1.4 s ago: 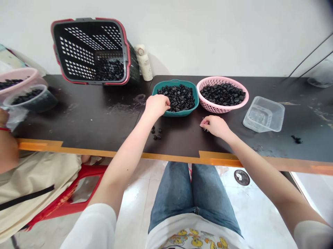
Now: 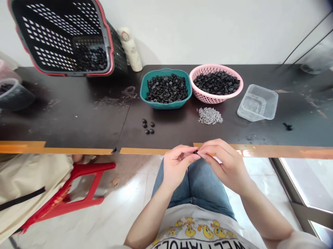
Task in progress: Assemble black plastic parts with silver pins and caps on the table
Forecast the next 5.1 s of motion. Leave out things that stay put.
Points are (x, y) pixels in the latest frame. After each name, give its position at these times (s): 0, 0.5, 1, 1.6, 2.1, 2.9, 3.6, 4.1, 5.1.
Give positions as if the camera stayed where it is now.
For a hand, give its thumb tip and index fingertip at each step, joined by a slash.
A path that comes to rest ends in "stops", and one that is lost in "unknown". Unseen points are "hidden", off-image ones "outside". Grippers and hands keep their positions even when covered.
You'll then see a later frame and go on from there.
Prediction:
black plastic button base: (196, 151) (194, 144) (182, 146) (183, 146) (187, 150) (199, 151) (199, 150) (198, 151) (200, 153)
round black plastic cap: hidden hidden hidden (209, 92) (194, 149) (201, 149) stops
small silver pin: (194, 148) (189, 146) (184, 145) (185, 146) (188, 150) hidden hidden hidden hidden
left hand: (202, 156)/(198, 150) (194, 142)/(195, 144) (179, 142)/(186, 143) (183, 147)/(183, 143) (188, 152)/(187, 150) (202, 154)/(200, 152) (202, 154)/(197, 152) (202, 154)/(199, 151) (197, 153)/(194, 152)
right hand: (203, 153)/(197, 155) (197, 147)/(193, 141) (209, 93)/(204, 92) (207, 97)/(209, 93) (195, 154)/(198, 146) (204, 151)/(205, 148) (203, 152)/(205, 146) (202, 154)/(203, 148) (206, 153)/(205, 151)

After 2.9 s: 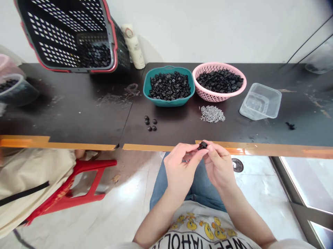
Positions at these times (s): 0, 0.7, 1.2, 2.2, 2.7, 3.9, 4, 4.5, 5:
black plastic button base: (202, 147) (202, 146) (201, 147) (203, 148) (204, 155) (199, 162) (196, 157) (183, 150) (172, 145)
round black plastic cap: (203, 145) (204, 145) (203, 145) (204, 146) (204, 155) (199, 160) (197, 155) (183, 149) (172, 144)
left hand: (205, 150)/(203, 148) (205, 150)/(200, 148) (204, 150)/(202, 146) (200, 149)/(197, 148) (206, 162)/(216, 148) (199, 167)/(208, 158) (195, 159)/(200, 148) (178, 139)/(180, 134) (180, 146)/(174, 144)
right hand: (207, 147)/(208, 144) (206, 148)/(208, 142) (205, 150)/(206, 144) (209, 148)/(208, 147) (209, 160)/(209, 152) (196, 171)/(203, 162) (197, 162)/(201, 155) (191, 130)/(190, 128) (189, 112)/(193, 116)

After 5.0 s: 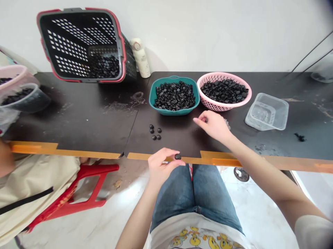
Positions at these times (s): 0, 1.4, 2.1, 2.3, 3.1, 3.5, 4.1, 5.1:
black plastic button base: (178, 157) (159, 144) (161, 140) stops
round black plastic cap: (178, 156) (159, 143) (161, 140) stops
black plastic button base: hidden hidden hidden hidden hidden hidden (209, 153) (216, 156)
small silver pin: hidden hidden hidden hidden (202, 137) (203, 138) (213, 154) (218, 157)
left hand: (186, 159)/(180, 155) (164, 144)/(163, 143) (172, 103)/(171, 103) (175, 108)/(175, 108) (171, 95)/(169, 97) (179, 95)/(179, 96) (212, 159)/(205, 141) (219, 158)/(211, 156)
right hand: (195, 122)/(199, 125) (204, 119)/(205, 119) (202, 116)/(203, 119) (203, 121)/(203, 122) (203, 136)/(202, 137) (205, 137)/(203, 137) (217, 157)/(227, 157) (222, 161)/(220, 156)

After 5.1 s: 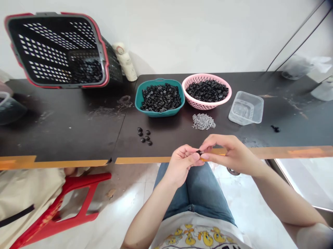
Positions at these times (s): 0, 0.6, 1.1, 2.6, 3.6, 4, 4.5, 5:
black plastic button base: (199, 153) (182, 148) (184, 150) (205, 162) (202, 167) (200, 171) (200, 167) (202, 169)
round black plastic cap: hidden hidden hidden (206, 159) (203, 165) (200, 169) (201, 166) (203, 168)
small silver pin: (200, 153) (183, 148) (185, 149) hidden hidden hidden hidden hidden
left hand: (200, 154)/(196, 153) (181, 148)/(181, 149) (184, 150)/(181, 150) (205, 166)/(205, 162) (207, 170)/(204, 169) (215, 179)/(199, 161) (207, 172)/(197, 173) (209, 176)/(196, 178)
right hand: (204, 157)/(202, 153) (210, 96)/(210, 92) (215, 86)/(212, 85) (210, 156)/(207, 164) (208, 165)/(207, 166) (204, 168)/(203, 166) (206, 167)/(207, 167) (208, 167)/(207, 166)

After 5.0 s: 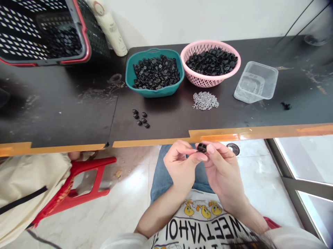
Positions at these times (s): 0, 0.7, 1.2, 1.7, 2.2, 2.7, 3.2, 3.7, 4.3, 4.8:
black plastic button base: (201, 149) (202, 160) (204, 172) (201, 173) (199, 161) (202, 168) (200, 167) (201, 175) (200, 164) (199, 162)
round black plastic cap: (202, 147) (203, 158) (204, 169) (200, 169) (199, 159) (201, 165) (200, 164) (199, 170) (200, 162) (199, 160)
left hand: (209, 155)/(195, 158) (221, 168)/(210, 151) (230, 186)/(207, 164) (224, 200)/(199, 163) (201, 167)/(213, 153) (206, 177)/(213, 159) (203, 177)/(212, 160) (205, 189)/(211, 160) (203, 172)/(211, 160) (205, 171)/(211, 159)
right hand: (209, 146)/(208, 146) (207, 155)/(204, 154) (209, 196)/(205, 164) (204, 180)/(202, 164) (201, 167)/(204, 155) (201, 177)/(205, 161) (204, 173)/(204, 162) (204, 183)/(204, 165) (203, 169)/(207, 159) (204, 169)/(205, 156)

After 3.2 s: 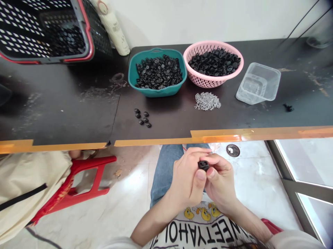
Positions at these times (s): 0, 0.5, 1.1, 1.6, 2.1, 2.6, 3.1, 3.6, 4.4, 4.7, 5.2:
black plastic button base: (203, 167) (204, 175) (203, 164) (203, 162) (202, 161) (207, 170) (203, 165) (205, 167) (207, 160) stops
round black plastic cap: (203, 164) (203, 170) (203, 162) (203, 160) (202, 159) (207, 167) (203, 163) (205, 165) (207, 158) stops
left hand: (207, 177)/(215, 160) (209, 189)/(214, 160) (207, 172)/(214, 160) (208, 171)/(214, 159) (205, 168)/(213, 160) (212, 179)/(219, 162) (206, 177)/(215, 162) (210, 180)/(217, 165) (208, 168)/(211, 144) (213, 169)/(217, 143) (212, 166)/(214, 155)
right hand: (207, 173)/(207, 162) (208, 183)/(207, 165) (206, 170)/(210, 159) (207, 169)/(208, 156) (206, 166)/(208, 156) (207, 173)/(210, 163) (204, 170)/(206, 161) (206, 174)/(210, 163) (214, 160)/(204, 157) (214, 158)/(203, 157) (210, 158)/(198, 153)

